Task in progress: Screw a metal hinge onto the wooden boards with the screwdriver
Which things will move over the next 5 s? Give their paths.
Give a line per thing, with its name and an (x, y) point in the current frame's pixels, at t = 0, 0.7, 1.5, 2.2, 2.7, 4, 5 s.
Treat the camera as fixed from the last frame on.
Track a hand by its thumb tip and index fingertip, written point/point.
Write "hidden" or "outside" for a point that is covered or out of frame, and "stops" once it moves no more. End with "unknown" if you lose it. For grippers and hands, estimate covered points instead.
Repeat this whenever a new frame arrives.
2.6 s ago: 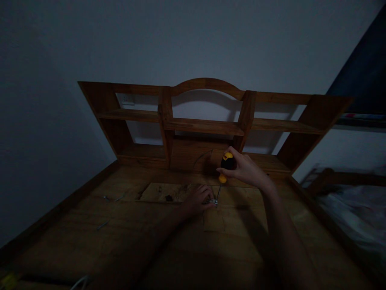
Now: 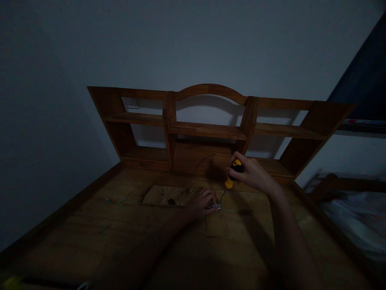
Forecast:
right hand: (227, 170)/(232, 167) (224, 169)/(227, 165) (225, 169)/(226, 166) (224, 170)/(224, 165) (226, 169)/(227, 167) (223, 171)/(225, 166) (224, 172)/(220, 164)

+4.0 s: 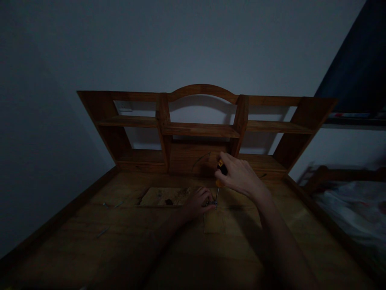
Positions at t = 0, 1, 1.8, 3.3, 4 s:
right hand: (217, 168)/(219, 164) (218, 169)/(214, 162) (221, 170)/(212, 157) (219, 172)/(213, 165) (221, 172)/(212, 162)

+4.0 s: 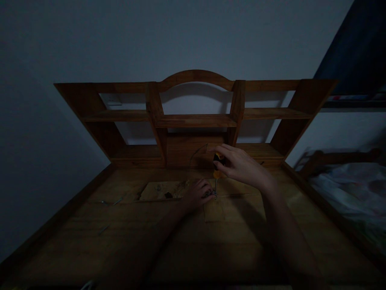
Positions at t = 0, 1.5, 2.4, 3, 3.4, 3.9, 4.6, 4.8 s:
left hand: (215, 197)/(213, 193) (204, 198)/(205, 185) stops

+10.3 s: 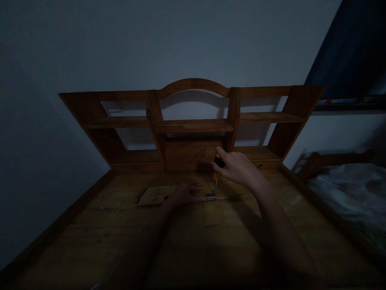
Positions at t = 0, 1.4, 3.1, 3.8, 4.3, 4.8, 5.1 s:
yellow and black screwdriver: (217, 172) (231, 160) (233, 160) (229, 161) stops
left hand: (204, 200)/(204, 187) (203, 203)/(204, 188) (143, 189)/(144, 189) (205, 194)/(206, 192) (201, 197)/(207, 198) (207, 196)/(210, 197) (207, 197)/(212, 195)
right hand: (215, 164)/(217, 157) (232, 147)/(239, 148) (233, 150)/(243, 148) (228, 151)/(236, 149) stops

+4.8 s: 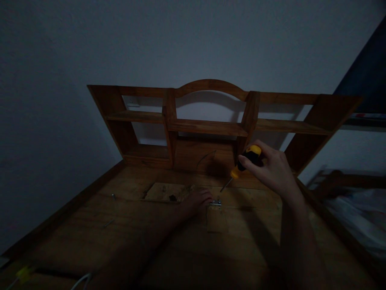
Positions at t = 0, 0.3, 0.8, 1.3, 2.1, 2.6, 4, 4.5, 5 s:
yellow and black screwdriver: (240, 168) (241, 168) (226, 174) (219, 176) (218, 179) (214, 178) stops
left hand: (212, 200)/(215, 202) (212, 202)/(218, 201) (213, 201)/(213, 201) (212, 202)/(211, 201) (212, 201)/(211, 201) (209, 205)/(211, 193) (203, 208)/(207, 190) stops
right hand: (241, 157)/(250, 157) (243, 157)/(252, 157) (224, 164)/(232, 163) (217, 168)/(224, 165) (216, 175)/(213, 167) (214, 171)/(208, 159) stops

